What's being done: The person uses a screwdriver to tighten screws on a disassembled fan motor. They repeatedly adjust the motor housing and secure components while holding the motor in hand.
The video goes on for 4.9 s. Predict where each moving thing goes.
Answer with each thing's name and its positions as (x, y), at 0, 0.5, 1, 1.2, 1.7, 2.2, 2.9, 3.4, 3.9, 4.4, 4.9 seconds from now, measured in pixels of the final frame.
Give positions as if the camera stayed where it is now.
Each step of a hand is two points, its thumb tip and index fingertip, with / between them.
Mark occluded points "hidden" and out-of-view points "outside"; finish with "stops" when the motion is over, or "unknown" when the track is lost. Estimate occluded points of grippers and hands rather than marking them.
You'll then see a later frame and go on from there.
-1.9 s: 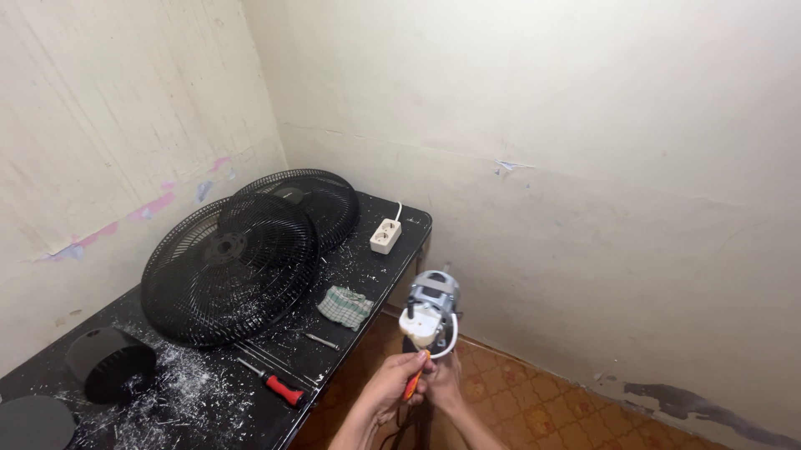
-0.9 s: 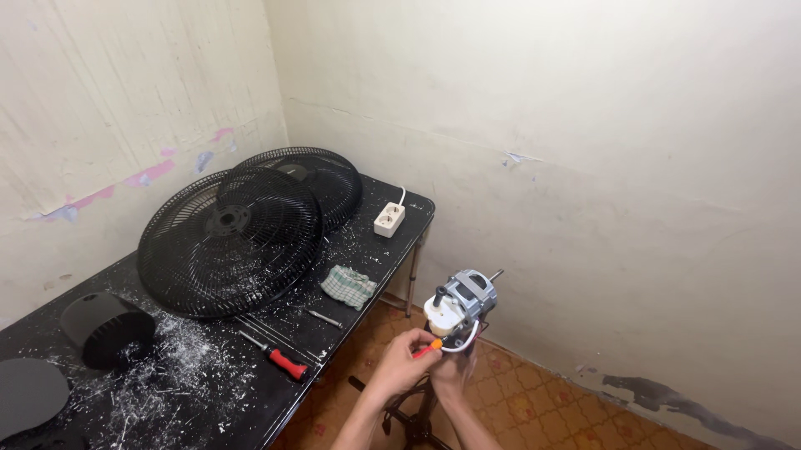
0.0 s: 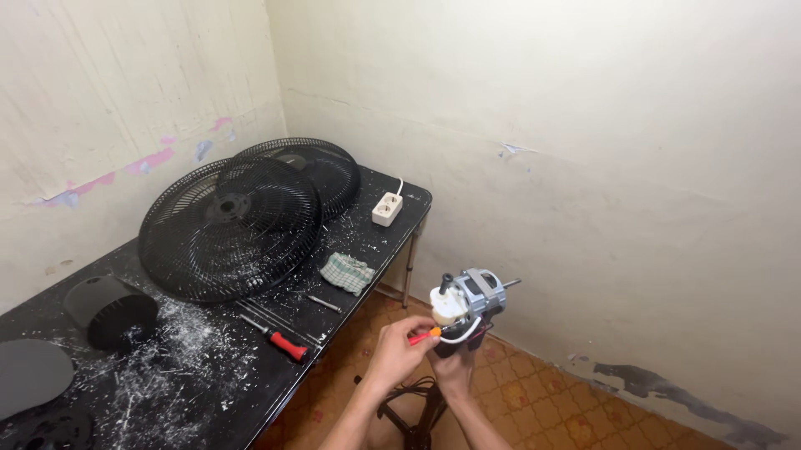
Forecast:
orange and red screwdriver: (428, 335) (421, 335) (416, 325) (416, 323) (417, 323) (422, 327) (426, 332) (423, 328) (429, 330) (433, 336) (435, 336)
left hand: (437, 337)/(434, 322) (427, 339)/(420, 326) (426, 335)/(417, 323) (420, 336)/(412, 327) (422, 337)/(415, 328) (426, 339)/(417, 330) (432, 340)/(421, 334) (431, 337)/(419, 331) (438, 336)/(433, 323) (445, 348)/(431, 330) (448, 351)/(433, 323)
right hand: (426, 340)/(443, 320) (453, 342)/(473, 312) (454, 327)/(450, 310) (455, 326)/(450, 311) (457, 326)/(451, 313) (455, 322)/(460, 315) (459, 327)/(457, 318) (456, 326)/(452, 317) (458, 324)/(458, 315) (466, 331)/(462, 320) (465, 330)/(466, 322)

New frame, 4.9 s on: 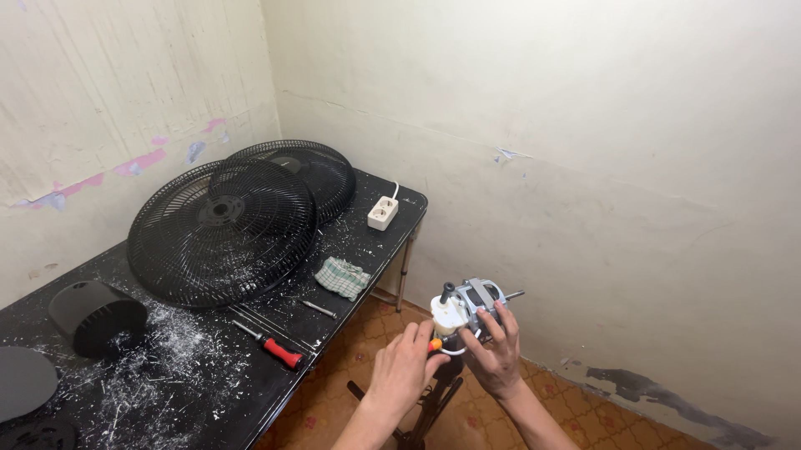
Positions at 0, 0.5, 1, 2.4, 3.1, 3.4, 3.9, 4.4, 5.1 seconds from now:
orange and red screwdriver: (434, 345) (435, 350) (326, 351) (294, 319) stops
fan motor on black stand: (468, 306) (467, 309) (465, 310) (461, 308) (455, 315) (449, 319) (446, 315) (442, 303) (443, 305)
left hand: (446, 359)/(431, 330) (452, 358)/(431, 345) (338, 353)/(329, 352) (285, 309)/(288, 307) (331, 301)/(323, 301) (430, 361)/(425, 361) (440, 351)/(443, 352) (437, 333)/(436, 328) (436, 333)/(441, 331)
right hand: (462, 338)/(463, 330) (461, 340)/(466, 332) (461, 338)/(461, 334) (456, 338)/(455, 331) (452, 348)/(460, 321) (464, 355)/(450, 313) (436, 320)/(438, 280) (436, 305)/(445, 274) (438, 305)/(447, 276)

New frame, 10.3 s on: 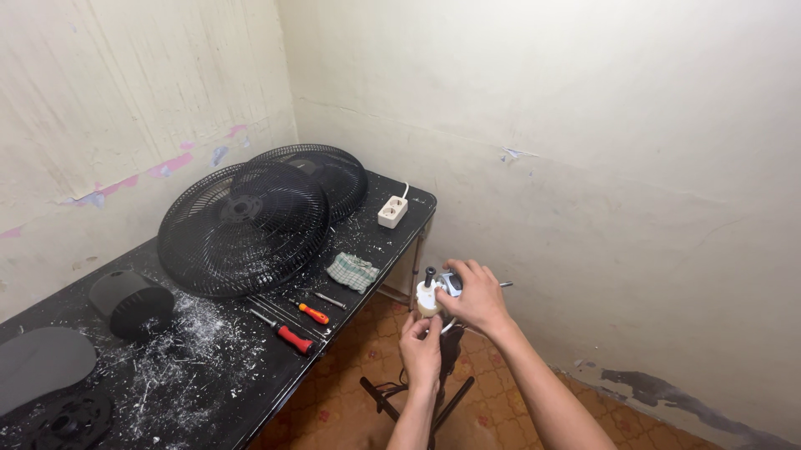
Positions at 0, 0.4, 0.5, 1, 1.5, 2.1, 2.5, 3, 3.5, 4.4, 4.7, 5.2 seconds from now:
small silver screw: hidden hidden (389, 315) (426, 310) (452, 327) (492, 349) (495, 351) (503, 349) (474, 328) (354, 328) (232, 377) hidden
left hand: (436, 318)/(440, 322) (389, 322)/(397, 311) (382, 317)/(398, 309) (413, 317)/(429, 328) (449, 336)/(443, 351) (491, 386)/(482, 367) (494, 393)/(485, 372) (496, 389)/(488, 374) (425, 311)/(475, 297) (316, 312)/(367, 278) (224, 355)/(279, 309) (147, 446)/(204, 388)
right hand: (440, 292)/(449, 265) (438, 294)/(451, 267) (439, 294)/(453, 270) (442, 325)/(437, 309) (460, 348)/(459, 343) (487, 378)/(481, 374) (493, 387)/(487, 384) (496, 385)/(490, 383) (472, 364)/(469, 351) (389, 377)/(384, 347) (315, 399)/(300, 374) outside

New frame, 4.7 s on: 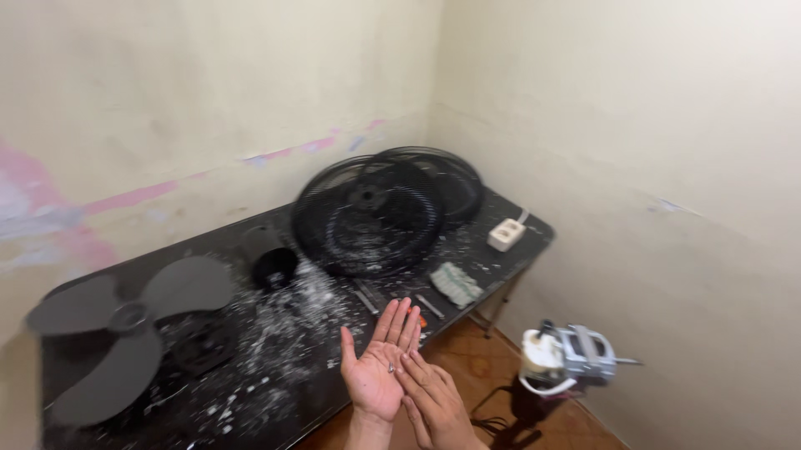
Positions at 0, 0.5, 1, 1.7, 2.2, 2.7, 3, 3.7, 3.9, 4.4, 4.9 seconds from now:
small silver screw: (392, 369) hidden hidden (213, 398) (198, 416) (206, 421) (204, 427) (223, 399) (223, 399) (223, 399) hidden
left hand: (340, 326)/(397, 301) (257, 379)/(308, 346) (259, 377)/(300, 351) (230, 396)/(209, 376) (212, 449)/(187, 400) (219, 444)/(193, 398) (217, 446)/(196, 400) (207, 438)/(195, 419) (222, 416)/(217, 408) (449, 385)/(439, 360) (538, 413)/(537, 370)
right hand: (406, 397)/(399, 368) (316, 412)/(300, 406) (297, 416)/(292, 403) (278, 402)/(280, 393) (254, 417)/(260, 406) (259, 419)/(261, 407) (258, 422)/(261, 408) (380, 404)/(385, 396) (445, 396)/(448, 395) (592, 396)/(596, 398) (552, 374)/(596, 348)

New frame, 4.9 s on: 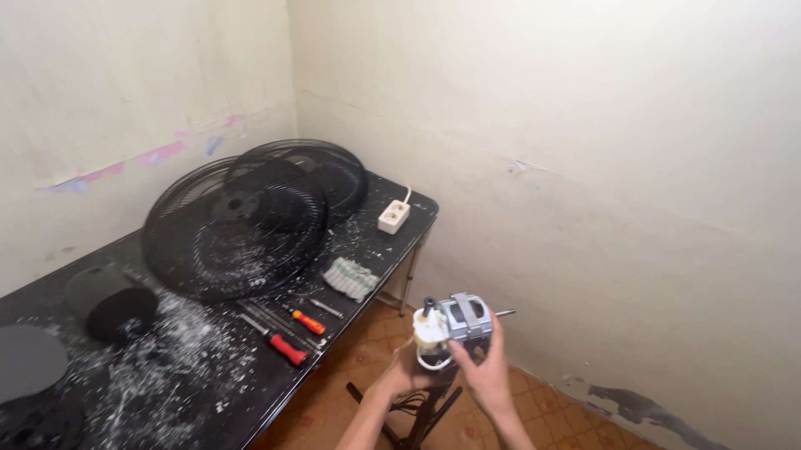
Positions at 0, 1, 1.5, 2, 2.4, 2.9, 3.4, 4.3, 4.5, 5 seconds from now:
orange and red screwdriver: (305, 320) (305, 320) (305, 320) (305, 320) (305, 320) (309, 321) (372, 300) (478, 375) (469, 369) (467, 362)
fan motor on black stand: (454, 321) (466, 293) (462, 296) (456, 300) (445, 308) stops
left hand: (448, 381)/(441, 340) (462, 336)/(430, 315) (438, 348)/(423, 325) (337, 338)/(336, 331) (298, 312)/(286, 316) (305, 308)/(285, 301) (367, 289)/(360, 275) (452, 352)/(456, 305) (452, 343)/(455, 308) (452, 337)/(457, 308)
right hand: (451, 342)/(484, 307) (476, 293)/(475, 264) (481, 299)/(480, 273) (479, 309)/(469, 293) (470, 317)/(453, 304) (476, 318)/(465, 303) (508, 328)/(506, 309) (490, 379)/(466, 376) (481, 375)/(457, 372) (479, 366)/(455, 364)

